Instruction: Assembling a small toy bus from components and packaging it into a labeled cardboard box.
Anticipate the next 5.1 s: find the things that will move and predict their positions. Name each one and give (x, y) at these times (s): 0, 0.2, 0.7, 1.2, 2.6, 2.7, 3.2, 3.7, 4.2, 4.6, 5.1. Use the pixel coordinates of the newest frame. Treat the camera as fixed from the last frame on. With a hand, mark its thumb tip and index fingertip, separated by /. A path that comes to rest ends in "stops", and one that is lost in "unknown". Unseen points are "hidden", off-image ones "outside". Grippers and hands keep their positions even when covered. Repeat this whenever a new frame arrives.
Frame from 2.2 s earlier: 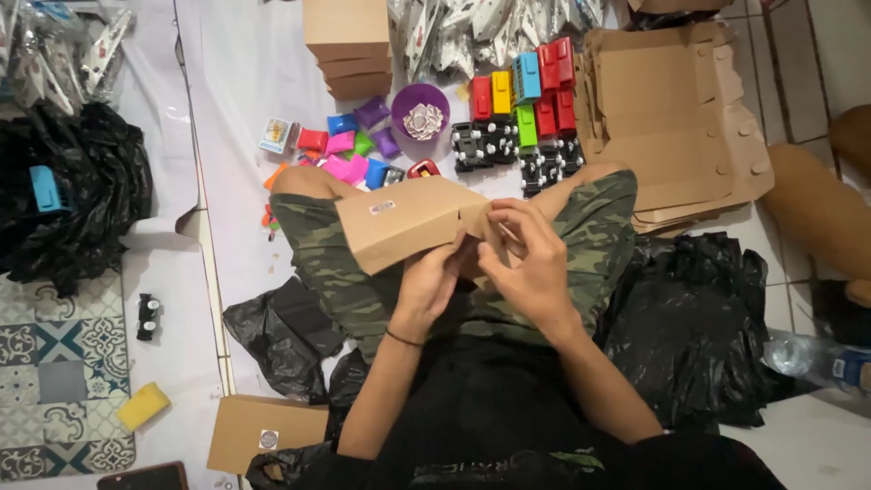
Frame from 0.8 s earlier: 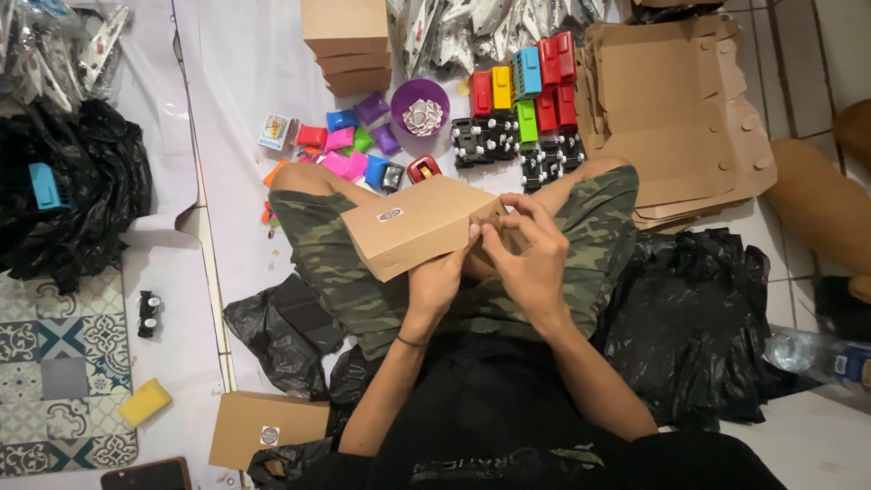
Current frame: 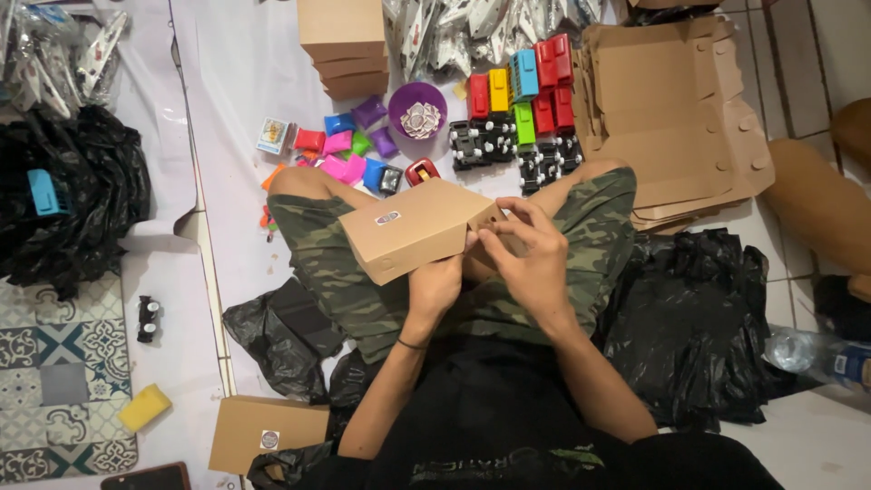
brown cardboard box with round label: (416, 229) (414, 230) (411, 230) (404, 268) (381, 268) (388, 267) (425, 243) (452, 257) (482, 263) (445, 278) (429, 286)
left hand: (477, 237)/(461, 229) (470, 232)/(457, 223) (473, 235)/(458, 224) (476, 238)/(460, 225) (468, 282)/(463, 260) (443, 299)/(432, 271) (340, 277)/(352, 250) (393, 249)/(384, 241) (423, 252)/(424, 243) (376, 260)/(388, 274) (364, 264)/(376, 274)
right hand: (478, 230)/(487, 232) (480, 234)/(485, 226) (476, 232)/(481, 226) (489, 238)/(492, 229) (478, 230)/(472, 222) (476, 230)/(474, 217) (502, 237)/(499, 233) (515, 253)/(510, 234) (526, 218)/(537, 203) (473, 233)/(499, 219) (465, 245)/(482, 232)

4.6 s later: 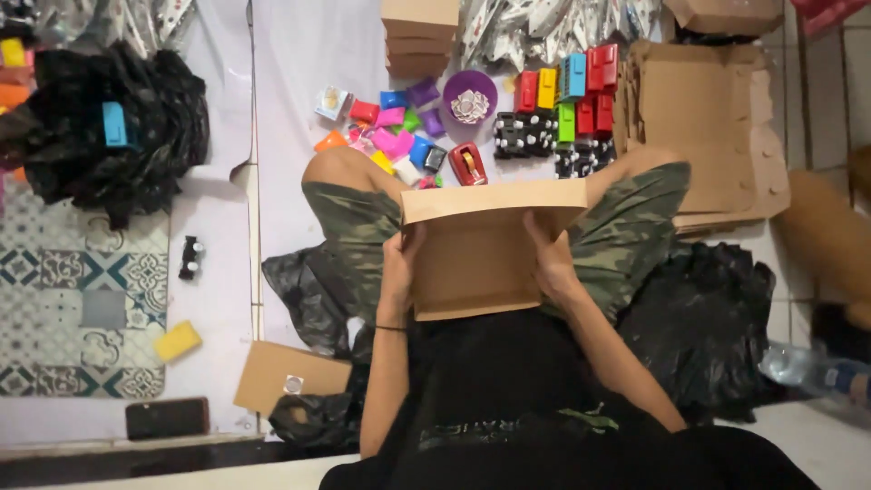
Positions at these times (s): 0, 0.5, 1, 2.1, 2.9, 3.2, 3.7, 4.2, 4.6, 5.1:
brown cardboard box with round label: (486, 248) (468, 255) (478, 226) (379, 230) (379, 227) (369, 233) (353, 240) (365, 214) (379, 228) (361, 234)
left hand: (418, 224)/(425, 240) (406, 226)/(413, 239) (430, 214)/(427, 230) (334, 242)/(316, 233) (317, 240)/(264, 242) (317, 252)/(270, 253) (423, 211)/(373, 205) (399, 214)/(369, 199) (335, 266)/(309, 248) (501, 192)/(469, 157)
right hand: (523, 207)/(540, 200) (510, 219)/(522, 211) (527, 194)/(534, 205) (422, 229)/(429, 197) (430, 229)/(434, 197) (425, 233)/(426, 199) (461, 231)/(456, 209) (449, 252)/(447, 212) (448, 235)/(443, 211) (503, 176)/(509, 160)

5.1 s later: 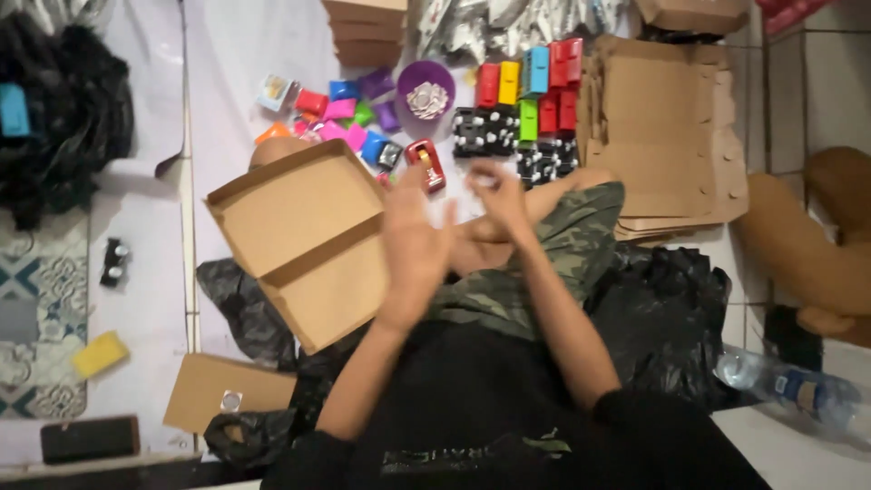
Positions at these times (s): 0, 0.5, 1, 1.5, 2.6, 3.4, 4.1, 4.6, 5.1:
black toy chassis with white wheels: hidden (507, 119) (512, 127) (511, 176) (502, 174) (502, 173) (504, 162) (446, 146) (375, 171)
light blue toy bus body: (535, 71) (535, 71) (535, 71) (535, 71) (535, 71) (541, 50) (597, 107) (504, 161) (386, 145)
left hand: (455, 204)/(419, 166) (519, 171)/(510, 153) (515, 138)/(507, 133) (489, 154)/(505, 150) (486, 159)/(496, 158) (486, 157)/(501, 158) (482, 153)/(503, 148) (430, 147)/(450, 136) (355, 178)/(379, 158)
right hand: (466, 182)/(472, 165) (496, 127)/(512, 125) (509, 140)/(523, 129) (548, 108)/(558, 100) (546, 118)/(555, 115) (531, 72)/(549, 73) (595, 125)/(597, 121) (522, 177)/(502, 171) (412, 154)/(393, 159)

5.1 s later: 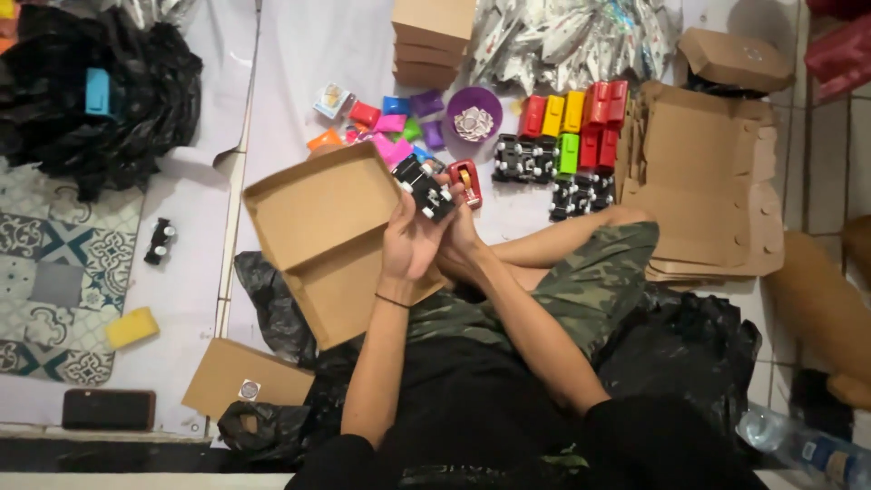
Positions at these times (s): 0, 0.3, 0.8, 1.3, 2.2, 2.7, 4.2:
black toy chassis with white wheels: (425, 188) (415, 186) (445, 181) (460, 185) (503, 209) (524, 221) (505, 207)
light blue toy bus body: (434, 166) (432, 160) (483, 219) (486, 256) (579, 231) (635, 244) (587, 255)
left hand: (405, 192)/(430, 176) (397, 192)/(423, 174) (422, 178)/(452, 163) (434, 187)/(464, 168) (499, 215)/(495, 207) (515, 228)/(512, 215) (505, 198)/(511, 194)
right hand: (457, 177)/(438, 180) (451, 187)/(440, 190) (488, 218)/(474, 214) (454, 289)/(464, 262) (518, 248)/(557, 221) (584, 263)/(602, 228) (551, 235)/(555, 233)

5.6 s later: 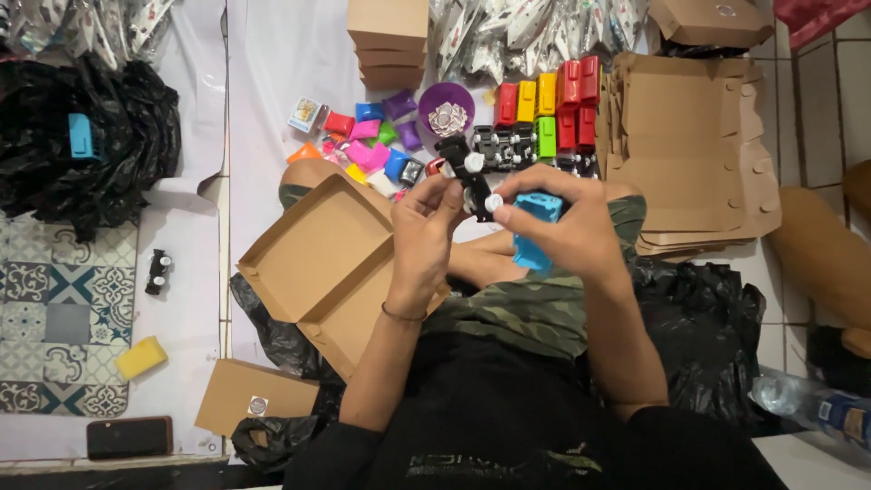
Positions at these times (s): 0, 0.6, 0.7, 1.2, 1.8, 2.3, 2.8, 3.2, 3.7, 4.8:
black toy chassis with white wheels: (470, 177) (460, 179) (459, 181) (471, 191) (496, 198) (467, 191) (466, 201) (465, 200) (454, 194) (494, 210)
light blue toy bus body: (536, 229) (533, 222) (533, 220) (531, 223) (533, 246) (561, 236) (546, 235) (543, 233) (532, 242) (537, 202)
left hand: (460, 184)/(463, 177) (457, 189)/(453, 181) (455, 191)/(450, 182) (464, 201)/(459, 194) (501, 222)/(498, 167) (480, 204)/(471, 184) (488, 210)/(474, 183) (486, 212)/(467, 181) (464, 198)/(446, 169) (495, 192)/(491, 158)
right hand: (495, 213)/(502, 195) (487, 208)/(499, 194) (488, 205)/(499, 194) (494, 195)/(498, 189) (508, 195)/(499, 203) (500, 232)/(531, 193) (497, 211)/(510, 197) (493, 213)/(509, 194) (490, 238)/(503, 202) (546, 184)/(548, 143)

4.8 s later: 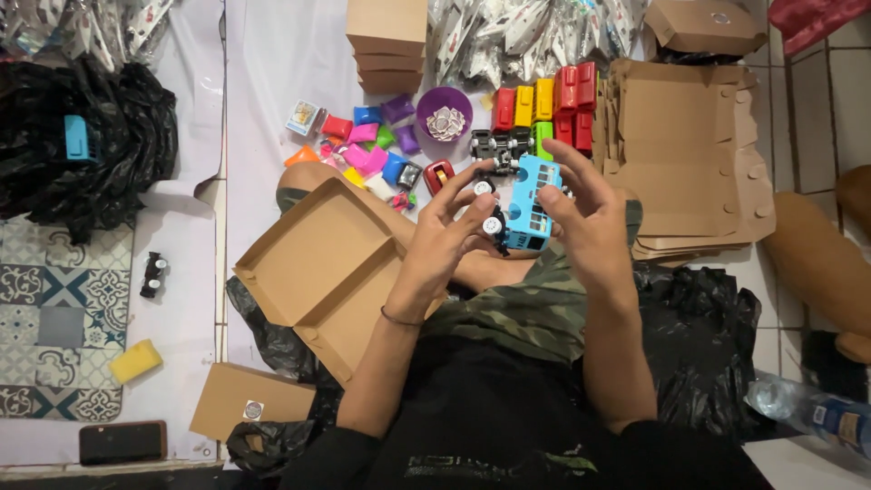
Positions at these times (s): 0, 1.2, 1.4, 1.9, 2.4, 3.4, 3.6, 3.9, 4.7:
black toy chassis with white wheels: (490, 212) (496, 201) (496, 202) (498, 201) (498, 202) (496, 204) (496, 205) (492, 207) (513, 225)
light blue toy bus body: (532, 204) (531, 200) (532, 202) (529, 201) (531, 202) (536, 202) (530, 205) (522, 207) (546, 227)
left hand: (490, 195)/(487, 161) (511, 252)/(493, 166) (514, 251)/(498, 166) (514, 255)/(498, 164) (518, 266)/(498, 160) (512, 268)/(496, 159) (514, 265)/(497, 158) (509, 258)/(492, 163) (522, 279)/(496, 180)
right hand: (541, 187)/(543, 147) (550, 166)/(529, 151) (563, 216)/(529, 147) (528, 250)/(537, 149) (535, 257)/(542, 147) (550, 267)/(553, 147) (544, 266)/(548, 150) (541, 264)/(535, 155) (541, 300)/(570, 167)

